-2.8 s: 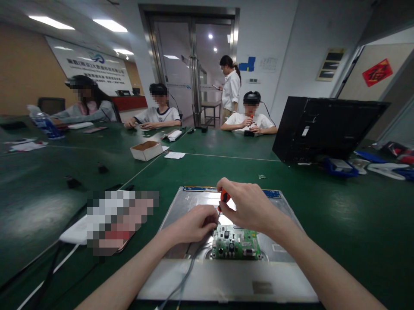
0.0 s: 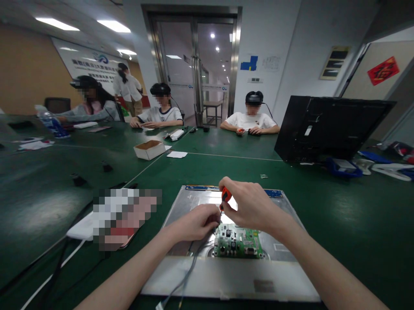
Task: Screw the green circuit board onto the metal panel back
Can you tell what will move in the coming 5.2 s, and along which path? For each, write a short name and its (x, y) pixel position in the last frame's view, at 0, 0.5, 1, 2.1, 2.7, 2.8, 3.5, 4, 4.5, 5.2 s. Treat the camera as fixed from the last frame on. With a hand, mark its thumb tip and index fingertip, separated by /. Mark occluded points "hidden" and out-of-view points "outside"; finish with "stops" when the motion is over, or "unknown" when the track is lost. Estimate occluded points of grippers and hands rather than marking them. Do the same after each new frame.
orange and black screwdriver: (226, 197) (226, 197) (228, 195) (235, 188) (239, 185) (239, 187) (240, 203) (236, 213) (228, 225) (225, 228)
left hand: (217, 224)/(220, 225) (216, 224)/(219, 225) (216, 226)/(219, 226) (211, 215)/(212, 218) (211, 233)/(211, 236) (212, 248)/(211, 249) (213, 258)/(218, 262) (213, 258)/(218, 261) (216, 256)/(218, 258) (213, 256)/(217, 256)
right hand: (227, 204)/(222, 195) (227, 204)/(221, 195) (227, 198)/(222, 188) (234, 191)/(230, 180) (237, 190)/(234, 178) (237, 192)/(233, 180) (237, 210)/(230, 196) (234, 221)/(226, 207) (226, 234)/(217, 221) (224, 236)/(214, 223)

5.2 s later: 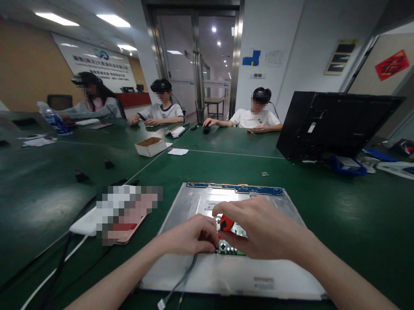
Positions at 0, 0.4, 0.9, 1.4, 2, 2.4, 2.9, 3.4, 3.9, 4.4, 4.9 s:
right hand: (224, 234)/(215, 221) (224, 234)/(214, 221) (222, 233)/(216, 220) (220, 238)/(218, 226) (225, 234)/(217, 221) (227, 234)/(218, 223) (226, 234)/(220, 225) (226, 234)/(221, 225) stops

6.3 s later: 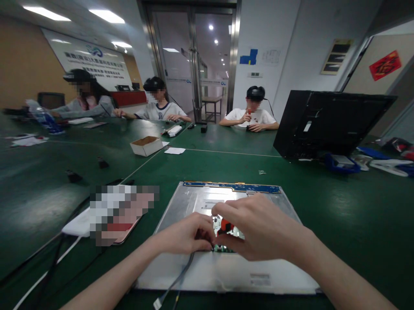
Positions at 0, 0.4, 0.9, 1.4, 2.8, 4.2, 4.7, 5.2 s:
right hand: (223, 237)/(223, 227) (221, 237)/(224, 227) (223, 244)/(223, 233) (222, 241)/(220, 230) (221, 233)/(220, 223) (216, 237)/(216, 214) (215, 237)/(217, 217) (217, 234)/(221, 223)

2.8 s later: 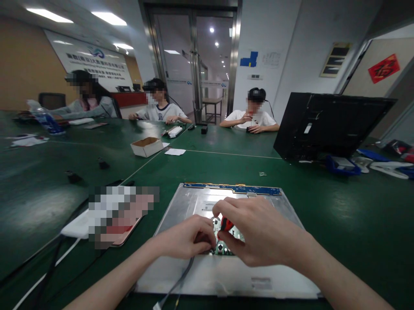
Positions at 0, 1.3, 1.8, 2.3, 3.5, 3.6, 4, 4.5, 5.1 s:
orange and black screwdriver: (226, 225) (226, 226) (227, 227) (226, 225) (272, 197) (271, 197) (269, 201) (277, 192) (282, 188)
right hand: (222, 236)/(221, 226) (217, 239)/(217, 216) (215, 240)/(218, 219) (217, 236)/(222, 226) (266, 195)/(273, 197) (264, 195)/(273, 198) (262, 197)/(269, 199) (274, 187)/(277, 193) (283, 181)/(284, 188)

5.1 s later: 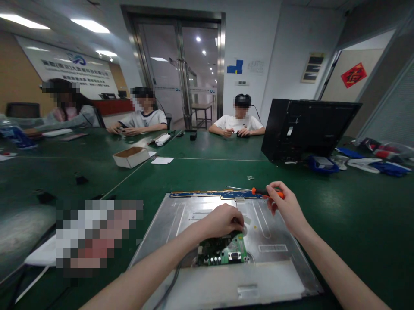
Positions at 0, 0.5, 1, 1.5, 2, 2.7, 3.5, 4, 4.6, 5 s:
orange and black screwdriver: (267, 193) (262, 172) (247, 193) (245, 197) (244, 198) (246, 201) stops
right hand: (267, 186)/(269, 192) (257, 175)/(266, 165) (243, 199)/(242, 189) (243, 204)/(240, 194) (242, 206)/(240, 196) (247, 206)/(240, 198) (246, 206)/(242, 198) (247, 205)/(241, 199) (244, 205)/(244, 198) (247, 204)/(243, 198)

